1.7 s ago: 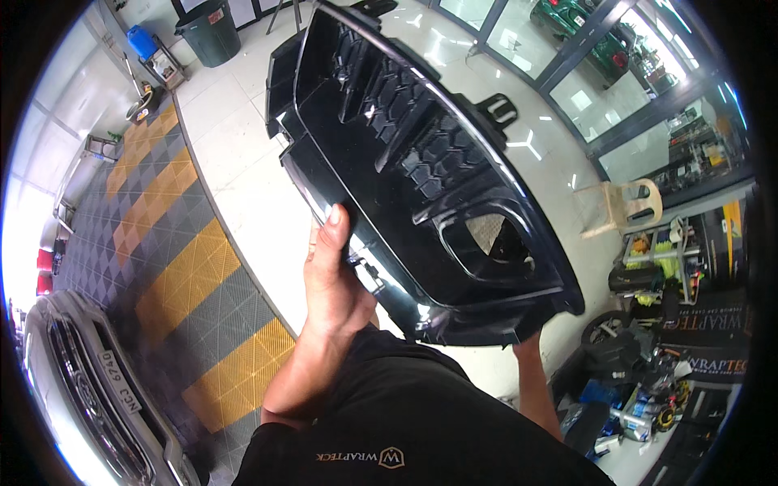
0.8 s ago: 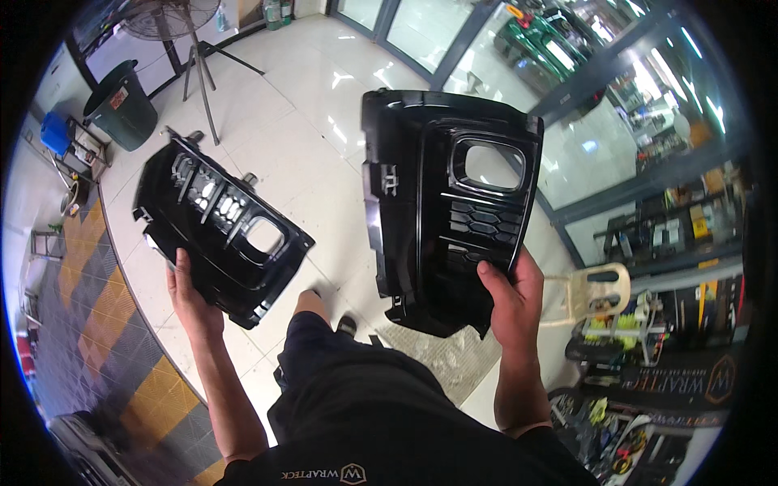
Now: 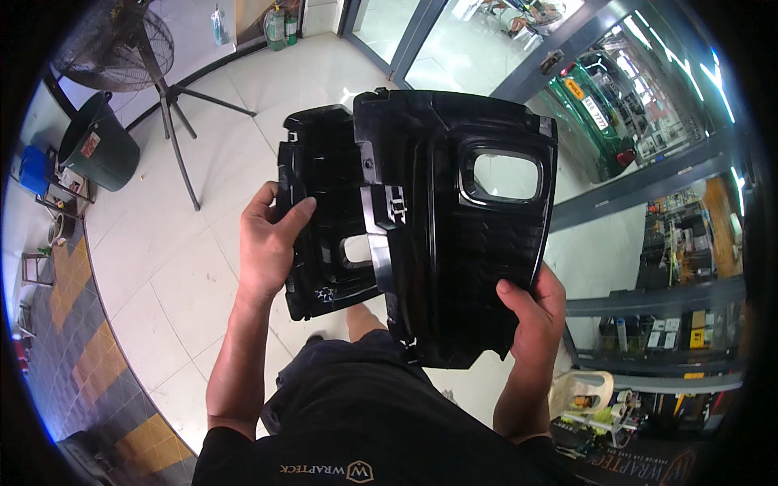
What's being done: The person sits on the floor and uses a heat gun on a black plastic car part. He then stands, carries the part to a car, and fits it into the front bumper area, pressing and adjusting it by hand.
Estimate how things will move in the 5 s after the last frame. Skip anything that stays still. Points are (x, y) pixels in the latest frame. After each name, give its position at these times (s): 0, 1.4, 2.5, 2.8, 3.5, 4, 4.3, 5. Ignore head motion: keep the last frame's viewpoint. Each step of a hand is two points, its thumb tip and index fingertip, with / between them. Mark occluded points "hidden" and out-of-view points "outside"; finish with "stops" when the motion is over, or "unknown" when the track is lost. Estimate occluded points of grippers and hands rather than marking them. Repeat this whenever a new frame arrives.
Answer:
black plastic fog light bezel: (326, 213) (388, 22) (379, 18) (375, 15) (415, 23) (439, 41) (455, 36) (518, 92)
black plastic fog light bezel: (456, 225) (441, 5) (428, 1) (423, 0) (452, 22) (464, 39) (474, 44) (520, 99)
gray-framed glass door: (608, 134) (608, 134) (608, 134) (608, 134) (608, 134) (608, 134) (584, 115) (553, 246)
left hand: (310, 198)/(303, 192) (401, 8)/(390, 11) (387, 8)/(383, 8) (385, 6)/(379, 8) (425, 15)/(416, 19) (445, 26)/(442, 31) (465, 35)/(457, 32) (520, 94)/(514, 94)
right hand: (505, 283)/(501, 248) (486, 21)/(485, 19) (467, 12)/(469, 13) (460, 9)/(463, 10) (479, 36)/(478, 36) (483, 54)/(481, 61) (549, 82)/(553, 87) (537, 179)/(538, 182)

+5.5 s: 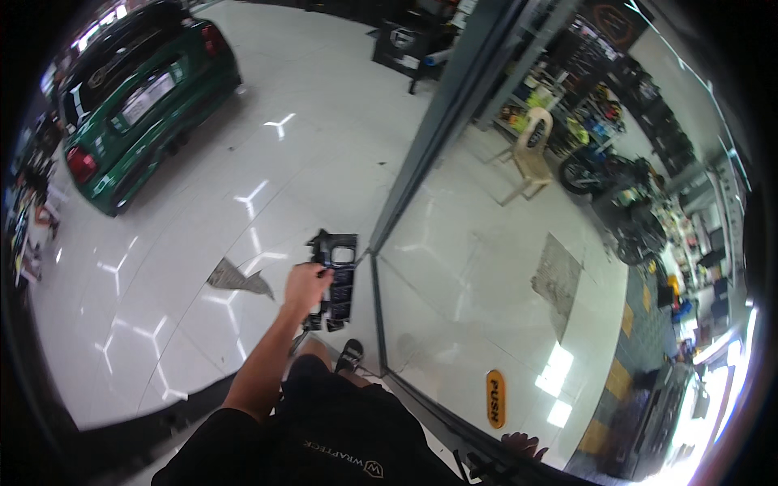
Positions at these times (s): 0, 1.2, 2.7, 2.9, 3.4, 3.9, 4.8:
black plastic fog light bezel: (319, 273) (286, 158) hidden hidden (61, 362) (27, 324) hidden
black plastic fog light bezel: (338, 279) (310, 172) hidden hidden (68, 374) (25, 313) (29, 231)
gray-framed glass door: (492, 310) (479, 365) outside outside hidden hidden hidden
left hand: (333, 272)/(320, 279) (309, 162)/(305, 153) (254, 295)/(265, 295) (190, 340)/(203, 348) (55, 373)/(63, 382) unknown
right hand: (540, 434)/(536, 426) outside/(434, 479) (263, 462)/(299, 436) (183, 411)/(206, 405) (71, 357)/(85, 365) (28, 299)/(31, 300) (30, 225)/(31, 227)

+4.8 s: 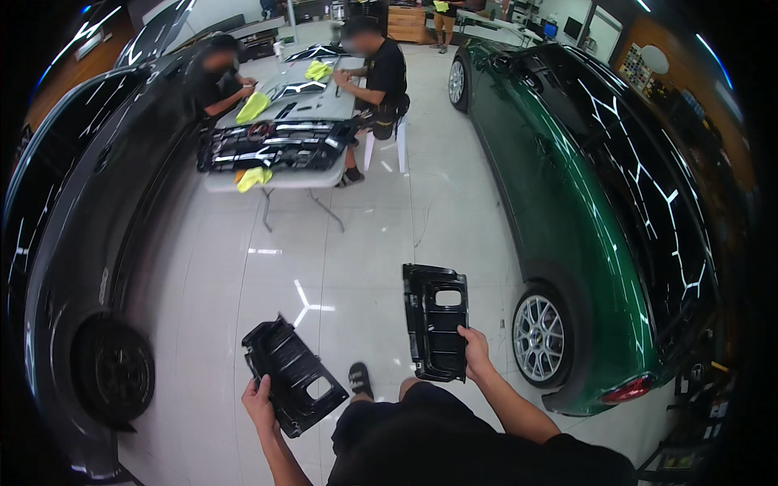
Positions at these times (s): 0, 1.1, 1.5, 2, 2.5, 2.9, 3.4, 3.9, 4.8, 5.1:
black plastic fog light bezel: (294, 377) (440, 101) (434, 70) (399, 44) (360, 42) (354, 48) (353, 51) (352, 53) stops
black plastic fog light bezel: (436, 322) (471, 86) (461, 51) (427, 26) (397, 16) (362, 22) (340, 30) (330, 45) stops
left hand: (269, 375)/(270, 371) (437, 93)/(433, 96) (430, 64)/(425, 67) (395, 42)/(391, 44) (357, 42)/(354, 45) (351, 50)/(349, 54) (354, 55)/(353, 58) (354, 56)/(354, 60) (353, 61)/(352, 66) (353, 62)/(351, 66)
right hand: (460, 326)/(454, 329) (481, 108)/(474, 112) (469, 69)/(464, 71) (435, 41)/(431, 44) (405, 28)/(403, 31) (366, 31)/(368, 35) (337, 40)/(340, 44) (331, 55)/(334, 59) stops

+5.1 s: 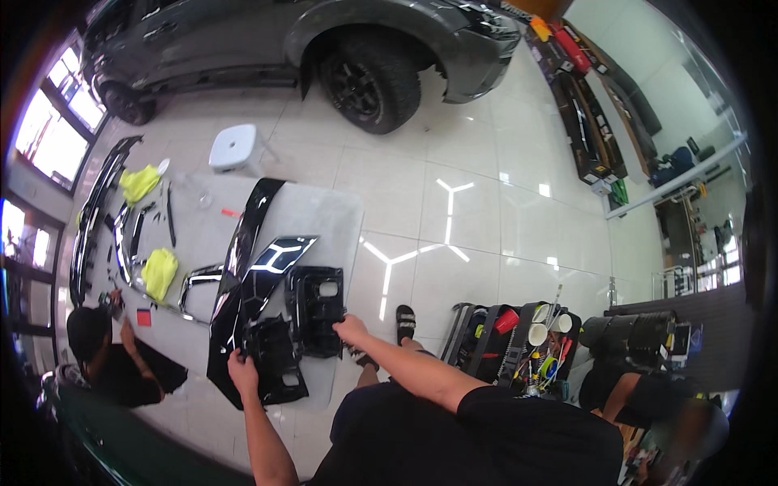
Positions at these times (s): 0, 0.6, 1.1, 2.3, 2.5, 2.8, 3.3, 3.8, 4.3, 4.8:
black plastic fog light bezel: (275, 360) (274, 360) (275, 359) (252, 345) stops
left hand: (249, 358)/(238, 350) (271, 415)/(272, 420) (271, 391)/(277, 389) (356, 394)/(361, 400) (367, 345)/(367, 356) (364, 271)/(360, 275) (370, 138)/(368, 143) (428, 100)/(424, 104) (419, 110)/(417, 115) (425, 99)/(421, 105)
right hand: (335, 324)/(339, 324) (326, 325)/(340, 334) (344, 317)/(358, 324) (469, 252)/(468, 255) (480, 244)/(480, 248) (457, 201)/(457, 209) (488, 160)/(485, 163) (508, 169)/(506, 172) (501, 27)/(504, 21) (500, 35)/(502, 26)

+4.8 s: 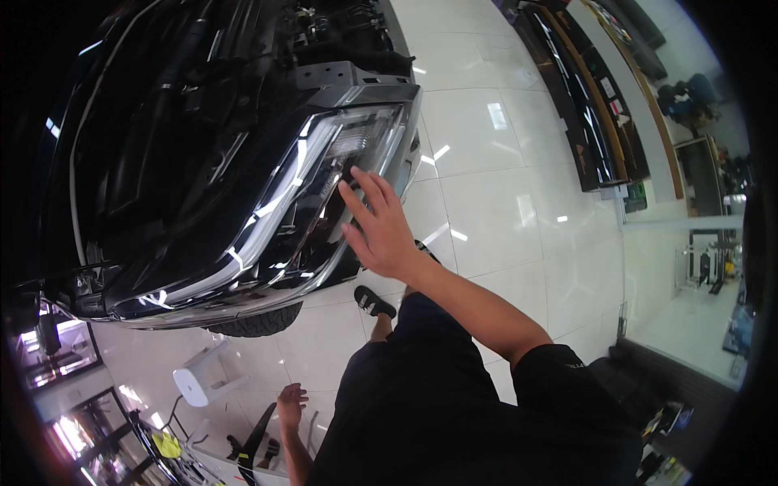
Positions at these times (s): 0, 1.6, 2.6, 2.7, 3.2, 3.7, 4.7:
left hand: (297, 389)/(299, 386) (393, 368)/(394, 365) (416, 372)/(416, 369) (420, 373)/(421, 370) (469, 363)/(468, 360) (451, 360)/(448, 356) (366, 226)/(338, 264)
right hand: (346, 224)/(342, 180) (367, 229)/(321, 215) (400, 203)/(356, 173) (391, 199)/(350, 158) (367, 211)/(323, 162) (384, 196)/(351, 171) (369, 116)/(350, 126)

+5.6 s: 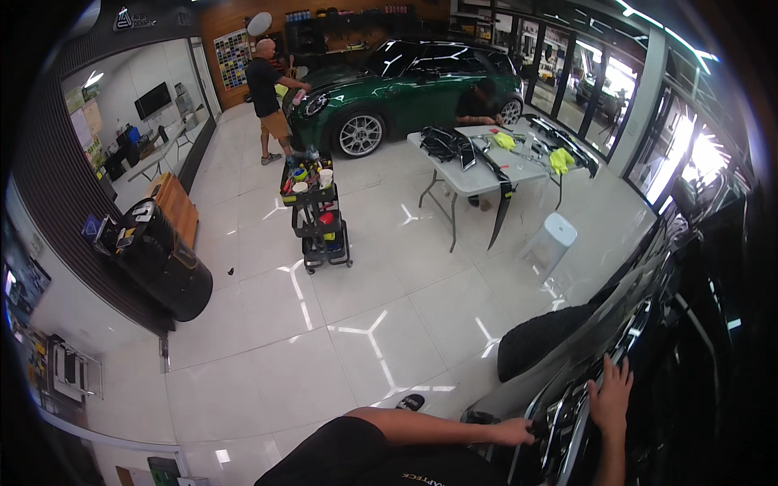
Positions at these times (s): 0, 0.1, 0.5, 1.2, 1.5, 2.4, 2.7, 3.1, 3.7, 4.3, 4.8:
left hand: (530, 442)/(529, 431) (531, 442)/(530, 435) (529, 449)/(524, 443) (524, 458)/(518, 448) (519, 459)/(519, 428) (521, 445)/(525, 430) (522, 448)/(521, 444) (523, 447)/(517, 450) (522, 452)/(517, 452) (519, 440)/(516, 428) (547, 362)/(549, 364)
right hand: (597, 384)/(612, 357) (595, 382)/(611, 357) (578, 399)/(603, 377) (580, 397)/(618, 370) unknown

